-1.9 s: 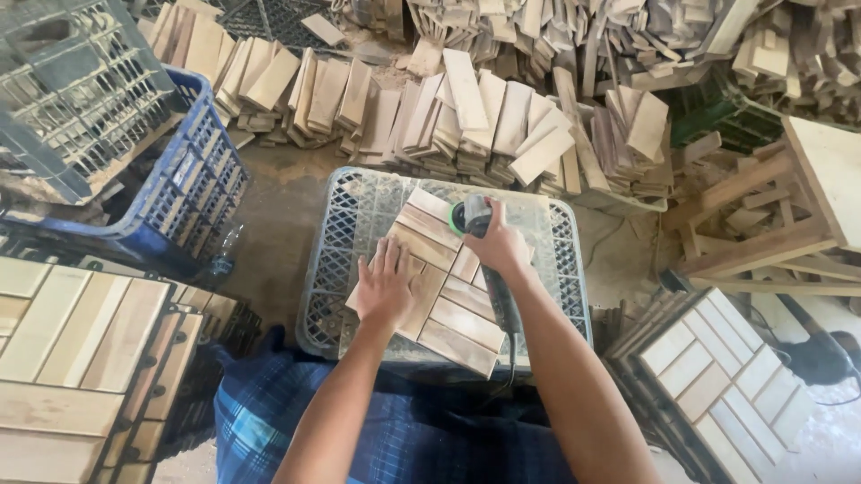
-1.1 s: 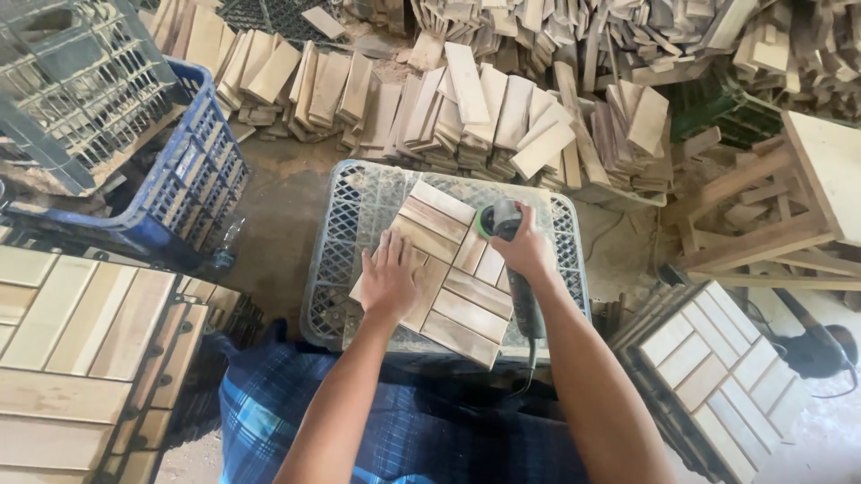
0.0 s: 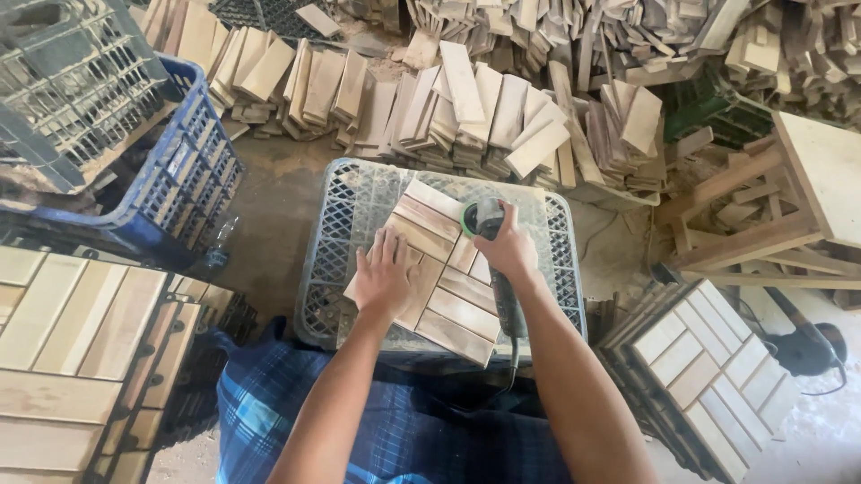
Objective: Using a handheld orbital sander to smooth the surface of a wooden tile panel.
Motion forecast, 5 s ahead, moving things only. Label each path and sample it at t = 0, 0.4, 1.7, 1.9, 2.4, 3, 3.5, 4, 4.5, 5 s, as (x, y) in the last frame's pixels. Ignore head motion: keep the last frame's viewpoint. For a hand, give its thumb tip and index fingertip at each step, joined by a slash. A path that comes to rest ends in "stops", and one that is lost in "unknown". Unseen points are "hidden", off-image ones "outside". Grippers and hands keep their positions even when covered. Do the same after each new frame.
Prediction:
handheld sander with green pad: (499, 263) (501, 277) (480, 273) (492, 276) (511, 296) (509, 322) (526, 322) (523, 309) (532, 282) (515, 259)
left hand: (415, 271)/(403, 240) (415, 271)/(402, 239) (414, 270)/(401, 239) (415, 272)/(400, 239) (414, 272)/(398, 240) (422, 285)/(404, 254) (416, 290)/(404, 256) (419, 279)/(410, 247) (425, 266)/(412, 235) (426, 262)/(415, 230)
right hand: (474, 239)/(499, 206) (472, 254)/(498, 218) (451, 253)/(471, 215) (462, 254)/(486, 215) (487, 268)/(516, 234) (484, 296)/(510, 257) (502, 296)/(532, 260) (497, 281)/(524, 246) (506, 254)/(537, 225) (485, 230)/(515, 201)

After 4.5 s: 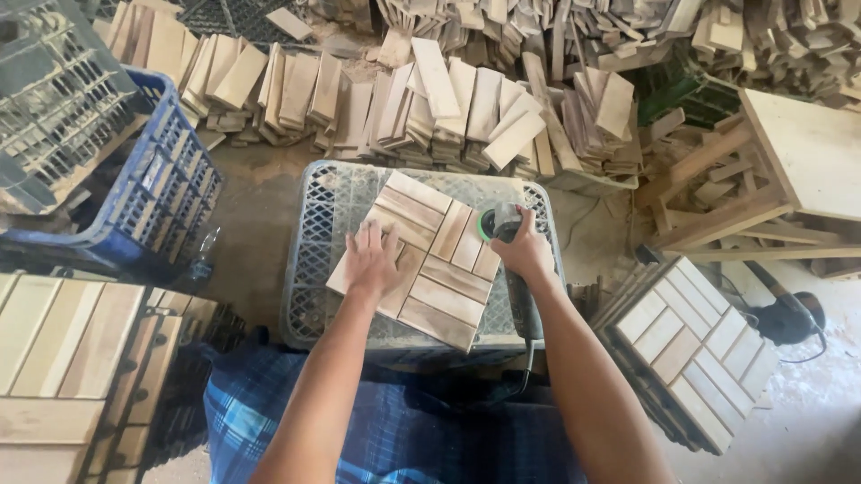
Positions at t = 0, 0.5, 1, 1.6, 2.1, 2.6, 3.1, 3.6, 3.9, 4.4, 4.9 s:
handheld sander with green pad: (517, 269) (499, 247) (468, 258) (482, 241) (468, 236) (461, 261) (504, 280) (493, 290) (502, 284) (502, 293) (506, 277)
square wooden slat tile panel: (421, 258) (420, 256) (423, 257) (423, 259) (423, 257) (423, 257) (421, 258) (424, 249) (431, 267) (434, 272) (432, 253)
left hand: (410, 260)/(396, 230) (412, 256)/(398, 225) (401, 249)/(387, 222) (404, 254)/(387, 222) (405, 253)/(386, 222) (406, 250)/(382, 221) (399, 244)/(362, 220) (394, 245)/(346, 232) (395, 267)/(367, 267) (408, 250)/(409, 216) (412, 232)/(375, 214)
right hand: (489, 243)/(518, 212) (468, 220)/(495, 190) (436, 237)/(456, 201) (455, 217)/(480, 186) (443, 214)/(463, 179) (432, 239)/(450, 203) (476, 254)/(500, 218) (465, 266)/(485, 227) (478, 258)/(499, 223) (474, 271)/(498, 232) (476, 251)/(503, 216)

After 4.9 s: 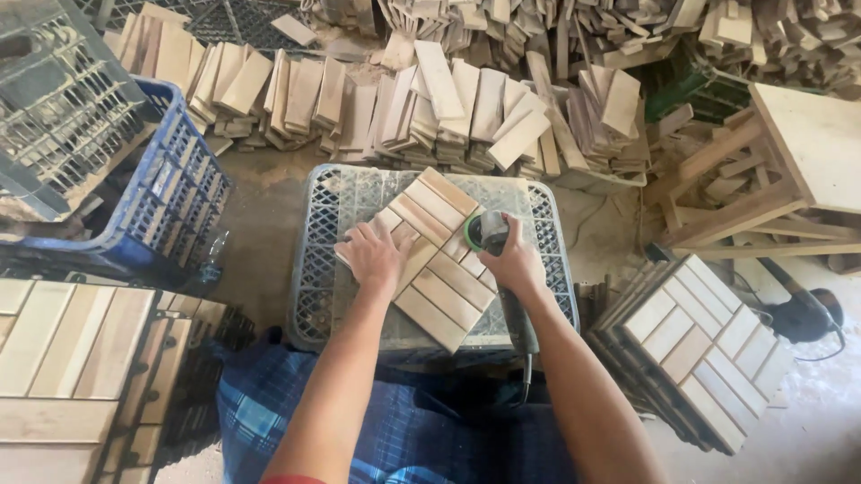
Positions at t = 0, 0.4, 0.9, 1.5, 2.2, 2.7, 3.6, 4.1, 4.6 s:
handheld sander with green pad: (507, 280) (485, 275) (514, 294) (527, 304) (479, 281) (486, 271) (486, 263) (493, 251) (497, 243)
left hand: (413, 237)/(376, 219) (410, 268)/(369, 246) (407, 266)/(395, 235) stops
right hand: (477, 254)/(503, 218) (457, 253)/(479, 213) (486, 272)/(508, 232) (499, 279)/(524, 243) (450, 262)/(471, 220) (457, 248)/(477, 210) (460, 241)/(481, 205) (464, 227)/(487, 192) (471, 219)/(495, 187)

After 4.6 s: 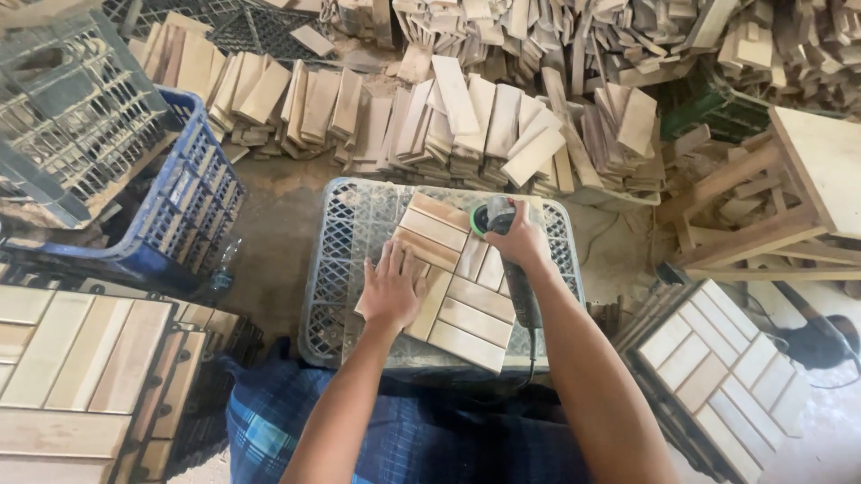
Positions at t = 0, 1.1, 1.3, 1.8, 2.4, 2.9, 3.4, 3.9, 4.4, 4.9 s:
handheld sander with green pad: (513, 261) (497, 309) (541, 314) (519, 316) (513, 288) (497, 260) (478, 264) (535, 274) (508, 261) (540, 290)
right hand: (486, 237)/(511, 205) (465, 288)/(490, 244) (516, 285)/(543, 252) (489, 291)/(516, 251) (485, 263)/(511, 227) (471, 236)/(493, 203) (450, 242)/(469, 209) (509, 248)/(538, 219) (481, 235)/(506, 204) (512, 262)/(545, 231)

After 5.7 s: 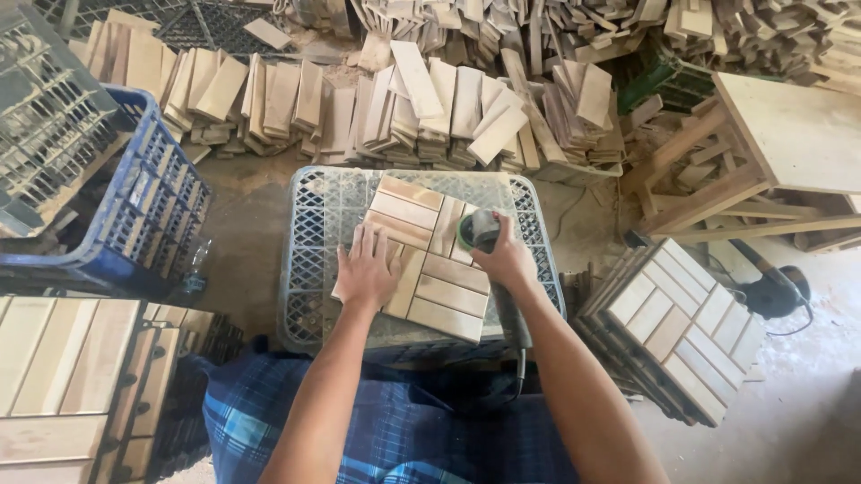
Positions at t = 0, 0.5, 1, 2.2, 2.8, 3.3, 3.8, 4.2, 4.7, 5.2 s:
handheld sander with green pad: (499, 276) (503, 303) (471, 278) (463, 265) (463, 240) (485, 261) (495, 259) (489, 262) stops
left hand: (398, 262)/(384, 234) (398, 260)/(382, 233) (397, 261)/(382, 233) (397, 261)/(383, 233) (398, 260)/(383, 235) (410, 237)/(399, 211) (419, 203)/(417, 186) (399, 193)/(396, 191) (397, 190)/(395, 190) (382, 213)/(364, 211)
right hand: (472, 252)/(496, 217) (475, 278)/(497, 241) (444, 256)/(464, 216) (428, 244)/(452, 208) (436, 218)/(455, 183) (454, 237)/(479, 203) (465, 236)/(491, 203) (458, 239)/(480, 206) stops

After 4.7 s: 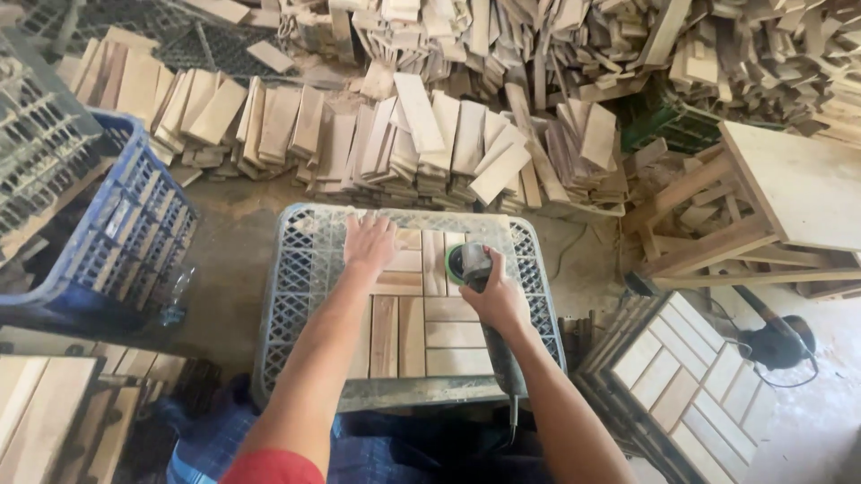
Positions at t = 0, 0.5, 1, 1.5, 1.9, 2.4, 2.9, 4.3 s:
handheld sander with green pad: (490, 316) (485, 320) (471, 346) (492, 351) (512, 358) (503, 355) (479, 344) (464, 302)
left hand: (393, 233)/(391, 231) (376, 255)/(356, 251) (349, 314)/(339, 310) (384, 308)/(361, 279) stops
right hand: (459, 289)/(486, 253) (454, 292)/(482, 255) (439, 324)/(463, 279) (460, 325)/(488, 288) (482, 330)/(511, 293) (474, 326)/(502, 288) (447, 321)/(471, 278) (434, 284)/(450, 245)

